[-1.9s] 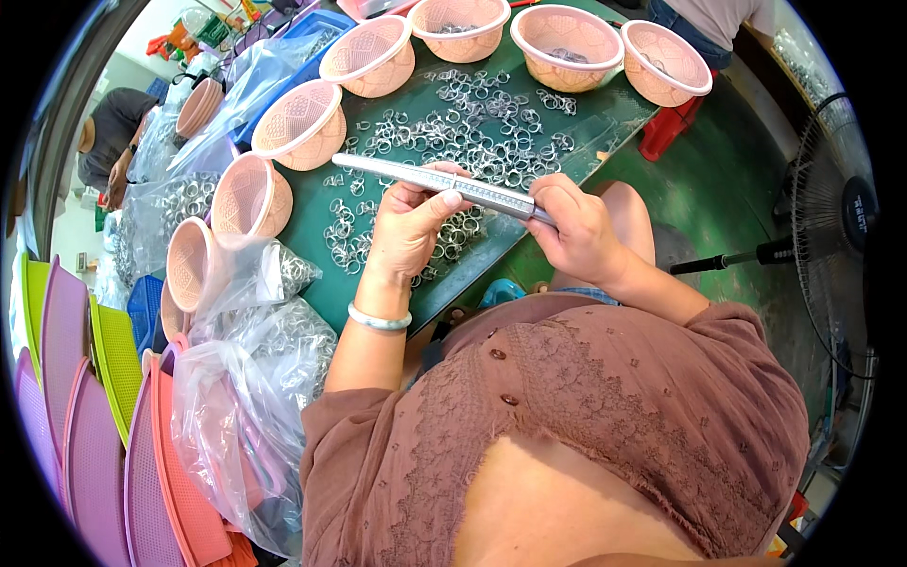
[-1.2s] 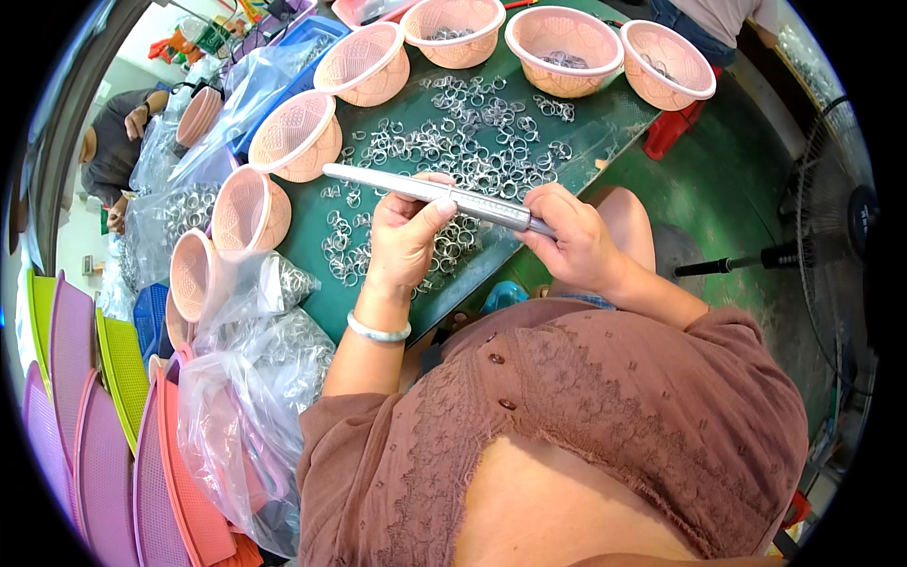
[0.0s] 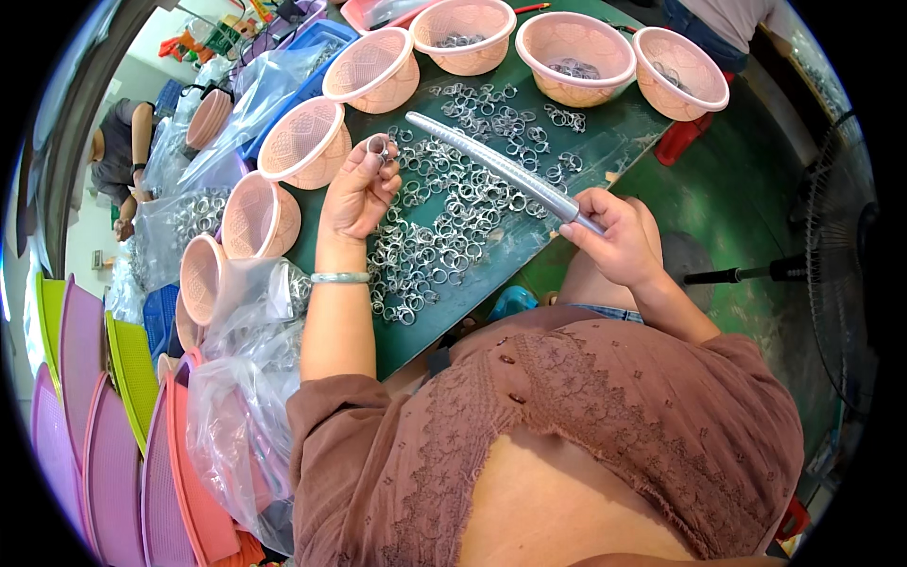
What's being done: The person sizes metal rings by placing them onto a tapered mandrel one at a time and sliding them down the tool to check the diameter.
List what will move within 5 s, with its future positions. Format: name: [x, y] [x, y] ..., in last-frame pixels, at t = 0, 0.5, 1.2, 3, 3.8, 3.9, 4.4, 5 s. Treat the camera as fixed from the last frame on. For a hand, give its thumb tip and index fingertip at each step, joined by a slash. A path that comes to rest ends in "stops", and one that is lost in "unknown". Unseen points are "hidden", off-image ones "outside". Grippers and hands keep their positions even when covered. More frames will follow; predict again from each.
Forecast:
tapered metal ring mandrel: [507, 167] [480, 199] [452, 210] [493, 221] [512, 190] [515, 190] [530, 191] [575, 178]
silver metal ring: [377, 146] [410, 177] [450, 210] [343, 212] [365, 220] [367, 223] [393, 222] [451, 183]
left hand: [374, 153]/[385, 140] [428, 200]/[433, 167] [453, 224]/[459, 192] [325, 212]/[351, 200] [343, 227]/[367, 198] [348, 231]/[368, 198] [373, 239]/[384, 200] [414, 184]/[449, 158]
right hand: [564, 231]/[575, 224] [551, 250]/[561, 235] [540, 252]/[548, 234] [571, 261]/[579, 246] [582, 255]/[594, 243] unknown

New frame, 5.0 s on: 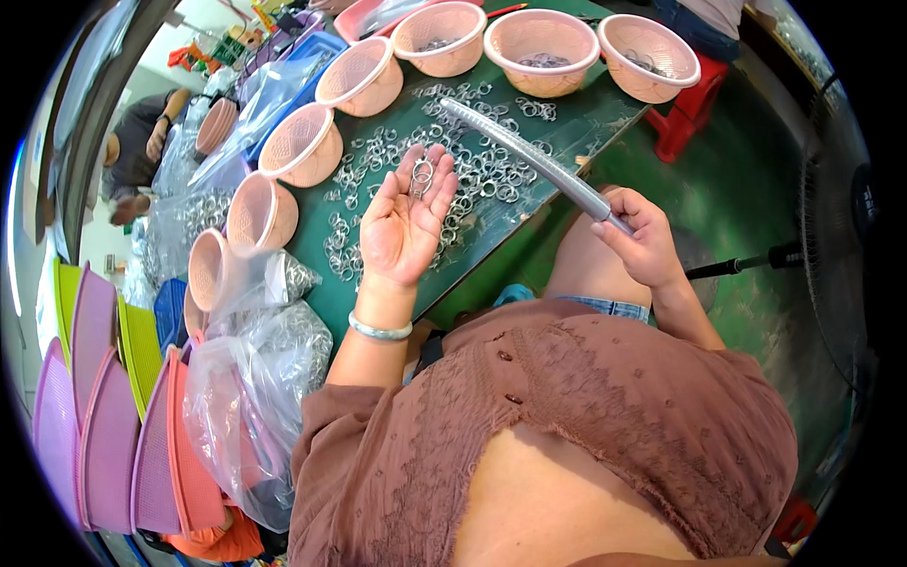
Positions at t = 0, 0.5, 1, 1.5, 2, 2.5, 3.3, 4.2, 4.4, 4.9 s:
tapered metal ring mandrel: [541, 162] [623, 115] [545, 138] [531, 151] [469, 167] [433, 152] [452, 145] [477, 218] [468, 224] [429, 223]
silver metal ring: hidden hidden hidden hidden hidden hidden hidden [380, 178] [369, 189] [398, 221]
left hand: [388, 174]/[420, 150] outside/[537, 1] [370, 218]/[369, 208] [416, 205]/[415, 171] [415, 271]/[388, 227] [459, 220]/[453, 195] [451, 222]/[454, 204] [361, 186]/[375, 169] [351, 197]/[367, 175] [406, 234]/[412, 205]
right hand: [597, 227]/[603, 217] [647, 207]/[650, 195] [591, 217]/[594, 210] [577, 225]/[582, 218] [526, 230]/[534, 223] [486, 215]/[484, 207] [506, 215]/[500, 201] [545, 258]/[553, 249] [539, 259]/[548, 246] [504, 259]/[519, 241]

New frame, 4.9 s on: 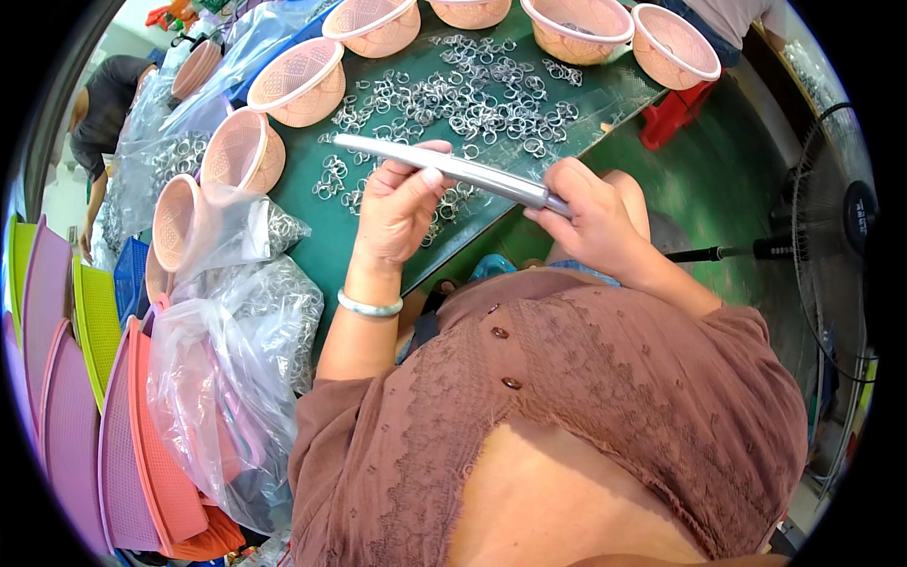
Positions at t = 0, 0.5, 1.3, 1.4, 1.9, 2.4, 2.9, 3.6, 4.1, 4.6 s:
tapered metal ring mandrel: [455, 167] [415, 191] [489, 186] [489, 188] [487, 191] [492, 166] [499, 155] [483, 159] [441, 163] [440, 168]
silver metal ring: [424, 160] [440, 193] hidden hidden hidden hidden hidden hidden hidden hidden
silver metal ring: hidden hidden hidden hidden hidden [381, 155] [349, 143] [360, 144] [438, 162] [443, 168]
left hand: [432, 175]/[441, 145] [442, 210]/[442, 172] [339, 209]/[339, 200] [345, 208]/[342, 199] [361, 201]/[355, 198] [386, 163]/[383, 153] [336, 149]/[344, 146] [347, 152]/[358, 131] [435, 173]/[416, 124] [442, 182]/[446, 152]
right hand: [536, 214]/[555, 196] [507, 217]/[522, 200] [559, 211]/[572, 195] [557, 210]/[569, 194] [560, 205]/[570, 192] [562, 193]/[572, 177] [567, 187]/[580, 175] [556, 194]/[570, 178] [530, 200]/[544, 185] [534, 202]/[547, 187]

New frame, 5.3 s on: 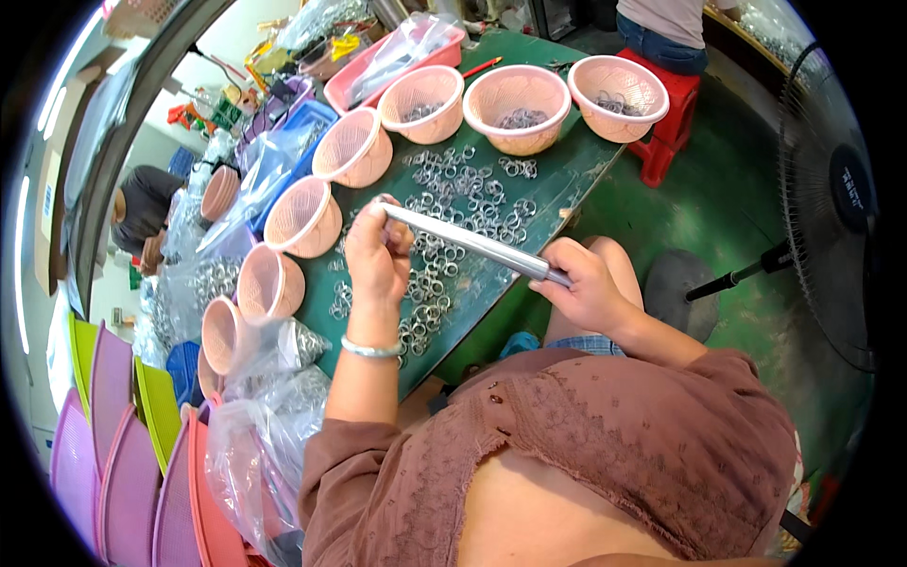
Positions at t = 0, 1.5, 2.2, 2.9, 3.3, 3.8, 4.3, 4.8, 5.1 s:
tapered metal ring mandrel: [478, 242] [576, 210] [547, 220] [526, 226] [520, 230] [519, 231] [521, 230] [519, 233] [496, 225]
left hand: [376, 203]/[387, 202] [477, 185]/[475, 173] [384, 256]/[392, 245] [412, 261]/[409, 252] [427, 254]/[426, 219] [412, 236]/[410, 222] [422, 228]/[419, 212] [408, 216]/[409, 209] [412, 221]/[417, 216]
right hand: [537, 284]/[551, 272] [608, 272]/[615, 269] [586, 277]/[600, 276] [570, 283]/[586, 278] [567, 285]/[582, 279] [563, 283]/[577, 278] [567, 282]/[577, 276] [564, 281]/[575, 275] [541, 282]/[551, 274]

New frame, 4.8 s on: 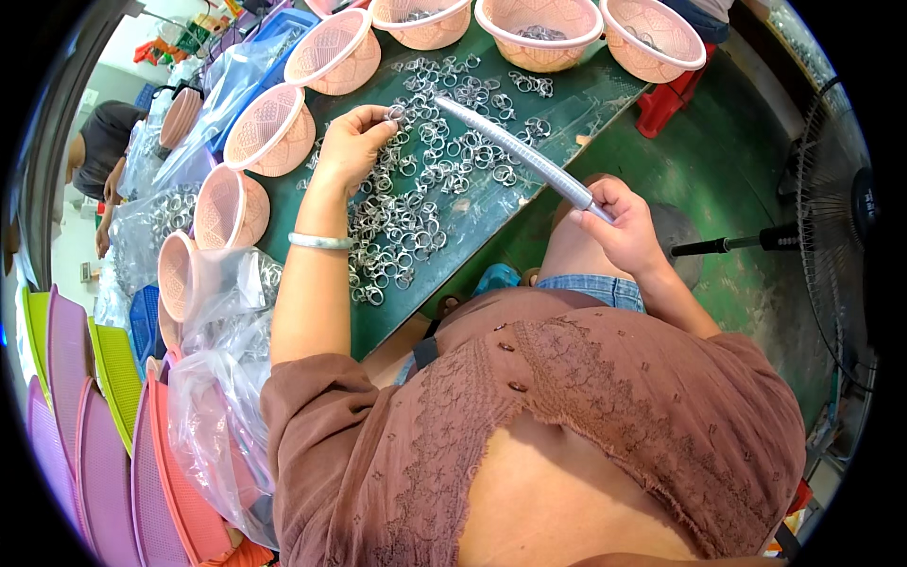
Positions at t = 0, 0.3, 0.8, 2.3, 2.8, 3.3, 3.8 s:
tapered metal ring mandrel: [529, 155] [507, 141] [402, 73] [420, 153] [428, 167] [396, 211] [392, 232]
silver metal ring: [395, 116] [403, 121] [443, 163] [340, 178] [307, 175] [384, 213] [386, 238]
left hand: [397, 125]/[399, 118] [404, 130]/[410, 124] [444, 175]/[443, 164] [327, 176]/[342, 171] [303, 184]/[310, 170] [384, 229]/[384, 194] [391, 265]/[390, 217]
right hand: [576, 216]/[588, 211] [554, 213]/[565, 205] [460, 160]/[457, 145] [506, 197]/[519, 182] [528, 195]/[534, 176] [489, 235]/[498, 220] [498, 240]/[498, 231]

